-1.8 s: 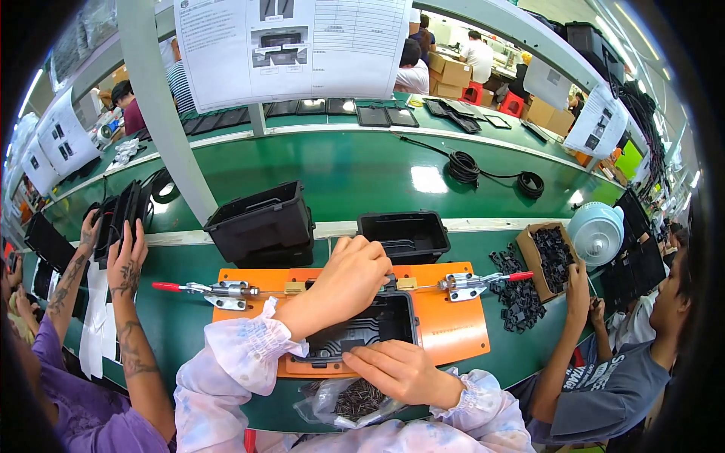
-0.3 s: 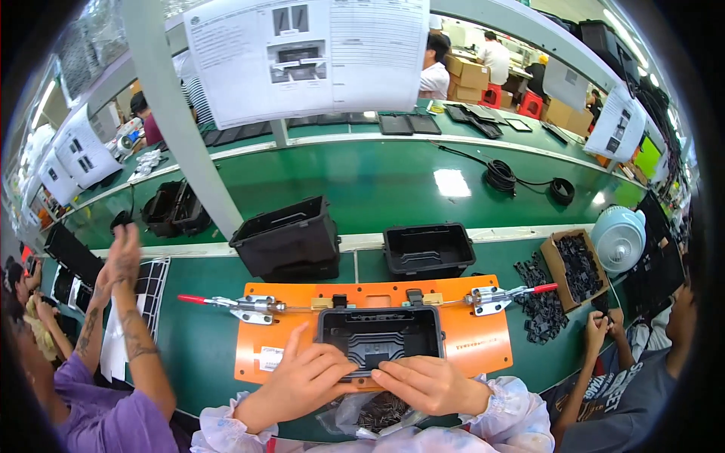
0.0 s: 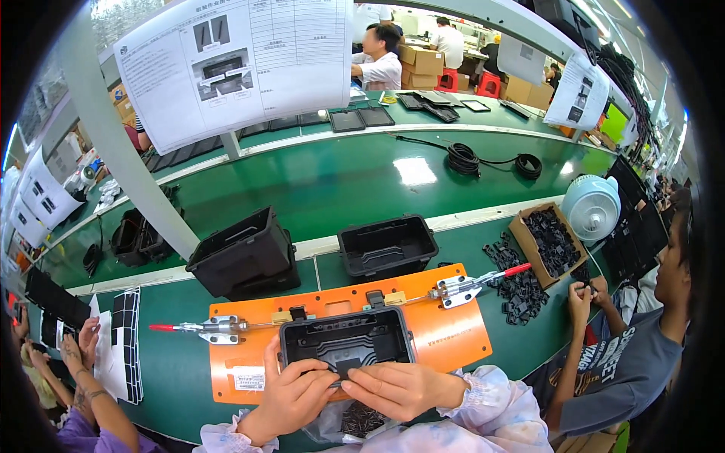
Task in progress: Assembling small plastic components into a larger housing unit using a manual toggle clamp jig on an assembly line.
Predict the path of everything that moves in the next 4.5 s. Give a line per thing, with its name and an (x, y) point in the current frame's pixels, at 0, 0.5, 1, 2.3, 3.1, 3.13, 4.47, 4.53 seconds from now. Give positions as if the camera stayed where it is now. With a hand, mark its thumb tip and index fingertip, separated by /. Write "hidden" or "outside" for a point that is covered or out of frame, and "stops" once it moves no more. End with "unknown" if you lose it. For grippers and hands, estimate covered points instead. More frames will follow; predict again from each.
black plastic housing: (346, 349) (343, 354) (345, 357) (384, 168) (368, 173) (364, 174) (392, 177) (392, 177)
black plastic housing: (240, 249) (240, 249) (240, 249) (249, 246) (264, 260) (267, 266) (357, 323) (357, 330)
left hand: (337, 393)/(333, 379) (358, 295)/(360, 283) (367, 300)/(370, 292) (246, 262)/(238, 236) (260, 300)/(263, 275) (262, 307)/(267, 283) (344, 384)/(332, 349) (337, 385)/(328, 355)
right hand: (369, 396)/(349, 379) (363, 399)/(344, 382) (360, 409)/(341, 392) (412, 157)/(398, 143) (391, 168)/(384, 162) (388, 166)/(383, 163) (370, 352)/(354, 337) (377, 355)/(361, 343)

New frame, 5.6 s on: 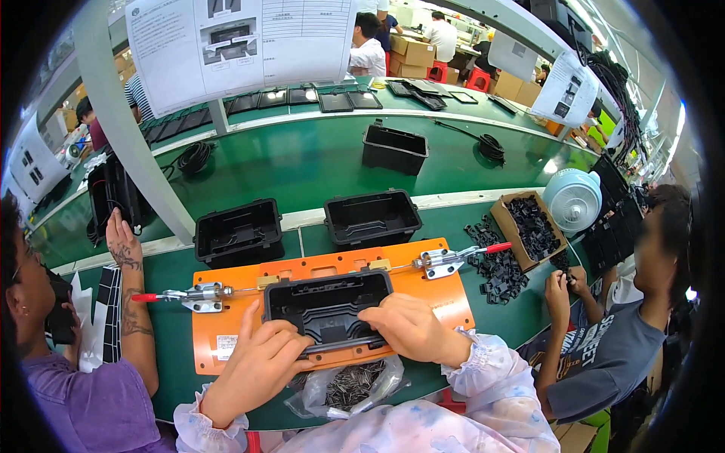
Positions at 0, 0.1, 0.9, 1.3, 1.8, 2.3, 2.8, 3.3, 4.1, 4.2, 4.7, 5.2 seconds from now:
small black latch clip: hidden hidden hidden hidden hidden hidden (492, 263) (462, 262) (289, 280) stops
left hand: (307, 366)/(306, 346) (307, 370)/(306, 348) (307, 357)/(307, 340) (307, 364)/(305, 347) (295, 356)/(298, 347) (283, 334)/(291, 330) (281, 332)/(286, 332) (277, 341)/(282, 331) (273, 335)/(273, 320) (286, 355)/(285, 337) (343, 415)/(356, 396) (359, 409)/(357, 400)
right hand: (377, 321)/(362, 314) (377, 323)/(362, 315) (380, 282)/(378, 271) (379, 263)/(373, 254) (393, 285)/(378, 269) (485, 277)/(494, 266) (494, 266)/(488, 260) (463, 268)/(447, 254) (291, 279)/(285, 279) (290, 278)/(284, 277) (286, 279)/(283, 270) (292, 281)/(291, 267)

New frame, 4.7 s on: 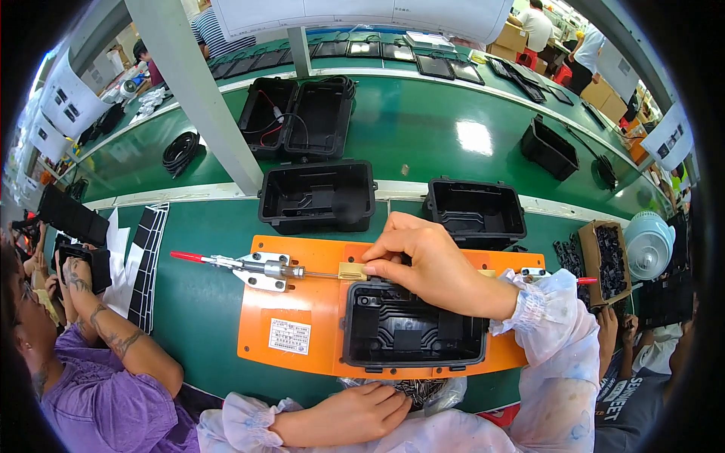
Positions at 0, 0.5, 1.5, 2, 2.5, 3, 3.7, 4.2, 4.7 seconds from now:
small black latch clip: hidden hidden hidden hidden hidden (552, 267) (478, 244) (482, 245) (474, 258)
left hand: (385, 418)/(406, 402) (401, 412)/(402, 402) (333, 286)/(340, 266) (329, 304)/(344, 272) (384, 306)/(400, 283) (418, 306)/(437, 282) (412, 313)/(434, 287) (414, 315)/(436, 288) (401, 316)/(427, 287)
right hand: (370, 266)/(368, 254) (376, 269)/(378, 252) (416, 293)/(386, 271) (413, 299)/(385, 276) (553, 257)/(547, 234) (537, 277)/(525, 253) (472, 248)/(455, 230) (476, 251)/(467, 237) (460, 268)/(451, 252)

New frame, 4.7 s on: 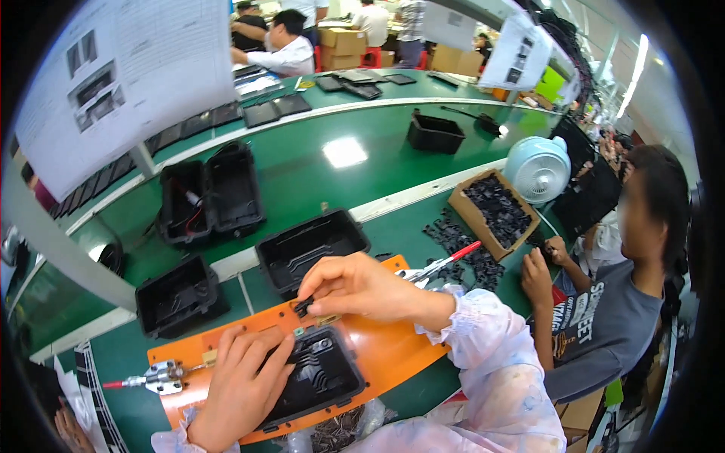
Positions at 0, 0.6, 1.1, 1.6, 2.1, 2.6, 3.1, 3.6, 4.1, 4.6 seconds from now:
small black latch clip: (302, 306) (306, 287) (301, 293) (311, 289) (310, 319) (309, 316) stops
red toggle clamp handle: (466, 250) (466, 250) (466, 250) (466, 250) (466, 250) (466, 250) (473, 251) stops
left hand: (287, 372)/(291, 341) (294, 368)/(296, 336) (287, 372)/(292, 341) (296, 368)/(299, 337) (297, 366)/(300, 334) (303, 358)/(310, 329) (304, 353)/(317, 322) (315, 360)/(318, 321) (310, 350)/(319, 327) (305, 355)/(318, 329)
right hand: (313, 312)/(300, 300) (316, 292)/(309, 283) (311, 293)/(307, 292) (324, 294)/(310, 284) (320, 316)/(302, 313) (316, 317)/(308, 309) (405, 252)/(397, 245) (501, 233)/(487, 228) (499, 220)/(474, 220) (501, 211)/(481, 209)

